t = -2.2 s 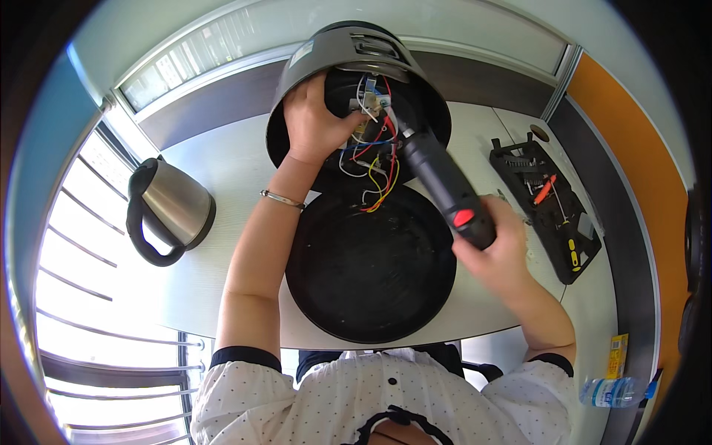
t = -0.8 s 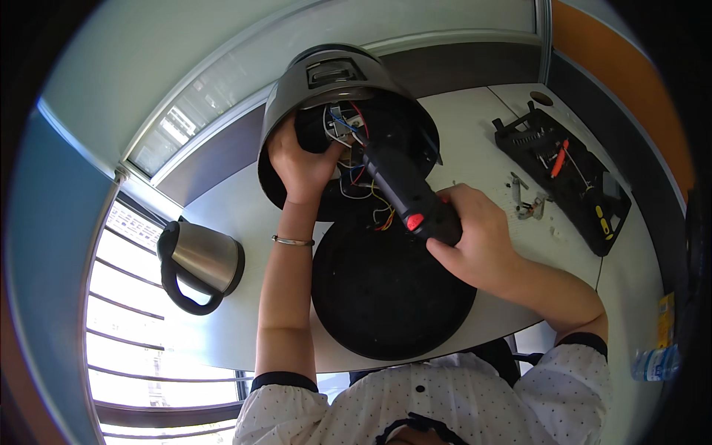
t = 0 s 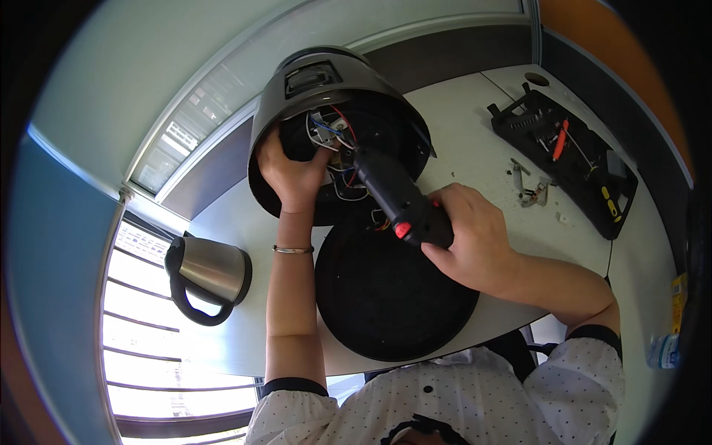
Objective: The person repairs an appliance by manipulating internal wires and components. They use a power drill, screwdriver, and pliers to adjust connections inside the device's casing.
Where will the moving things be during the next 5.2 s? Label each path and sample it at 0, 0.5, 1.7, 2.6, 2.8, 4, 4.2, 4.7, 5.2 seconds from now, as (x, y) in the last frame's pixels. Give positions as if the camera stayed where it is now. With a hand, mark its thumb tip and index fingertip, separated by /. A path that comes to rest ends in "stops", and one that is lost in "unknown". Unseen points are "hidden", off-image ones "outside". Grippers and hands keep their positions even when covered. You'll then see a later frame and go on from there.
black cordless drill with red buttons: (398, 200) (396, 199) (392, 194) (394, 191) (393, 192) (398, 202) (399, 208) (515, 150) (484, 191)
right hand: (427, 240)/(434, 207) (425, 239)/(434, 206) (418, 238)/(429, 207) (415, 235)/(426, 206) (416, 236)/(424, 203) (422, 239)/(431, 212) (427, 244)/(434, 217) (519, 196)/(531, 176) (490, 214)/(508, 198)

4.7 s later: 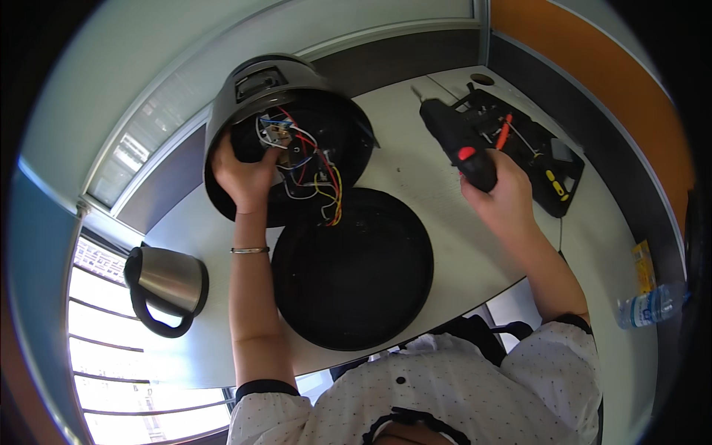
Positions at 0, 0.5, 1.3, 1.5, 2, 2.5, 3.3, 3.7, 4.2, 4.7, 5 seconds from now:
black cordless drill with red buttons: (457, 139) (431, 183) stops
black and yellow screwdriver: (549, 171) (549, 171) (538, 156) (535, 152) (546, 148) (390, 161) (348, 183) (351, 181) (351, 181) (348, 181) (339, 194)
right hand: (464, 182)/(475, 164) (438, 204)/(455, 188) (502, 148)/(504, 144) (531, 151)/(536, 148) (552, 156)/(549, 140) (428, 172)/(413, 146) (383, 198)/(368, 169) (386, 207)/(368, 170) (383, 209)/(364, 169) (378, 207)/(363, 170) (355, 200)/(346, 191)

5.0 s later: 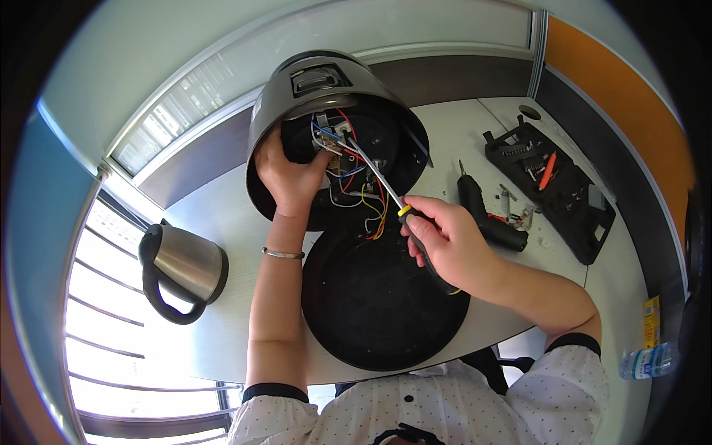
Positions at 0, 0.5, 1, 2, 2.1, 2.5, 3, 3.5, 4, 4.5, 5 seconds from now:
round black base cover: (385, 288) (385, 288) (385, 288) (385, 288) (385, 288) (385, 288) (385, 288) (385, 288) (385, 288) (385, 288) (395, 271)
black and yellow screwdriver: (409, 218) (411, 228) (424, 222) (438, 203) (437, 203) (439, 193) (437, 188) (425, 206) (435, 208) (549, 216) (538, 226)
left hand: (327, 145)/(282, 118) (335, 142)/(288, 114) (337, 140)/(290, 116) (340, 139)/(297, 113) (339, 140)/(296, 113) (341, 138)/(295, 111) (337, 138)/(295, 111) (334, 140)/(290, 114) (330, 142)/(282, 118) (327, 143)/(278, 120) (323, 145)/(273, 121)
right hand: (409, 221)/(399, 209) (389, 226)/(392, 215) (404, 202)/(400, 209) (416, 187)/(413, 188) (417, 179)/(411, 187) (420, 162)/(411, 178) (418, 157)/(399, 175) (403, 172)/(390, 191) (416, 174)/(400, 190) (541, 211)/(545, 212) (534, 227)/(535, 222)

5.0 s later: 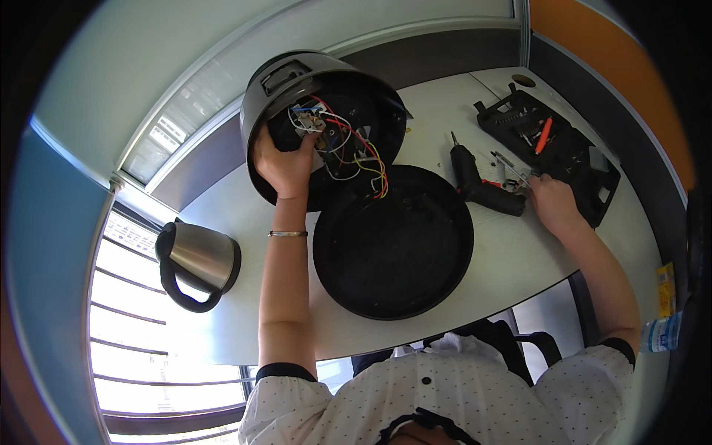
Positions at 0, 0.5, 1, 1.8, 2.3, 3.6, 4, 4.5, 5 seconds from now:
gray electric cooker with exposed wiring: (323, 128) (322, 128) (315, 124) (308, 122) (311, 122) stops
black and yellow screwdriver: (540, 191) (528, 188) hidden hidden hidden hidden (541, 206) stops
right hand: (535, 193)/(536, 188) (532, 188)/(534, 178) (372, 114)/(363, 104) (341, 110)/(328, 101) (335, 112)/(323, 102) (336, 114)/(321, 93) (331, 122)/(315, 104) (334, 114)/(322, 100) (334, 120)/(329, 98)

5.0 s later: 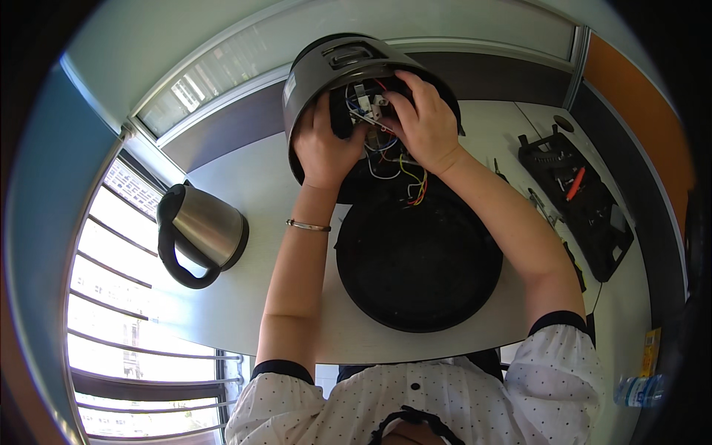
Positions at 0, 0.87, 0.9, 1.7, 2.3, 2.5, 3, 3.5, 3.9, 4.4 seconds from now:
gray electric cooker with exposed wiring: (369, 116) (367, 118) (367, 117) (367, 117) (368, 115) (368, 115) (367, 117) (366, 118) (353, 132) (353, 149)
round black base cover: (419, 251) (419, 251) (419, 251) (419, 251) (419, 251) (419, 251) (419, 251) (419, 251) (416, 286) (413, 314)
left hand: (362, 122)/(329, 90) (363, 120)/(326, 92) (363, 119)/(326, 91) (366, 117)/(330, 90) (368, 114)/(333, 88) (367, 114)/(333, 89) (365, 115)/(331, 90) (361, 119)/(324, 93) (349, 140)/(306, 114) (353, 156)/(307, 125)
right hand: (388, 117)/(391, 94) (391, 106)/(380, 90) (392, 105)/(381, 90) (390, 106)/(390, 91) (397, 105)/(382, 95) (398, 105)/(386, 91) (415, 102)/(412, 82) (425, 88)/(425, 68) (443, 124)/(432, 91) (453, 144)/(450, 107)

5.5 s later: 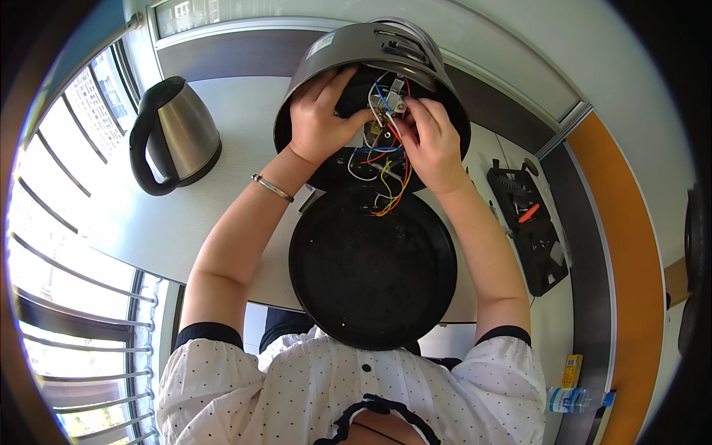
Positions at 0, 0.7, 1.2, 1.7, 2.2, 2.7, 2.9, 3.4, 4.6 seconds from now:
gray electric cooker with exposed wiring: (373, 107) (374, 107) (374, 105) (377, 105) (382, 106) stops
left hand: (370, 111)/(357, 68) (367, 117)/(357, 69) (362, 108)/(353, 67) (365, 104)/(352, 67) (364, 105)/(351, 67) (362, 106)/(346, 67) (360, 105)/(346, 67) (363, 104)/(345, 67) (355, 103)/(340, 67)
right hand: (396, 121)/(406, 101) (395, 120)/(407, 99) (394, 119)/(406, 98) (396, 125)/(408, 99) (400, 123)/(409, 102) (405, 130)/(409, 119) (389, 142)/(393, 130) (410, 133)/(415, 127) (405, 144)/(398, 134)

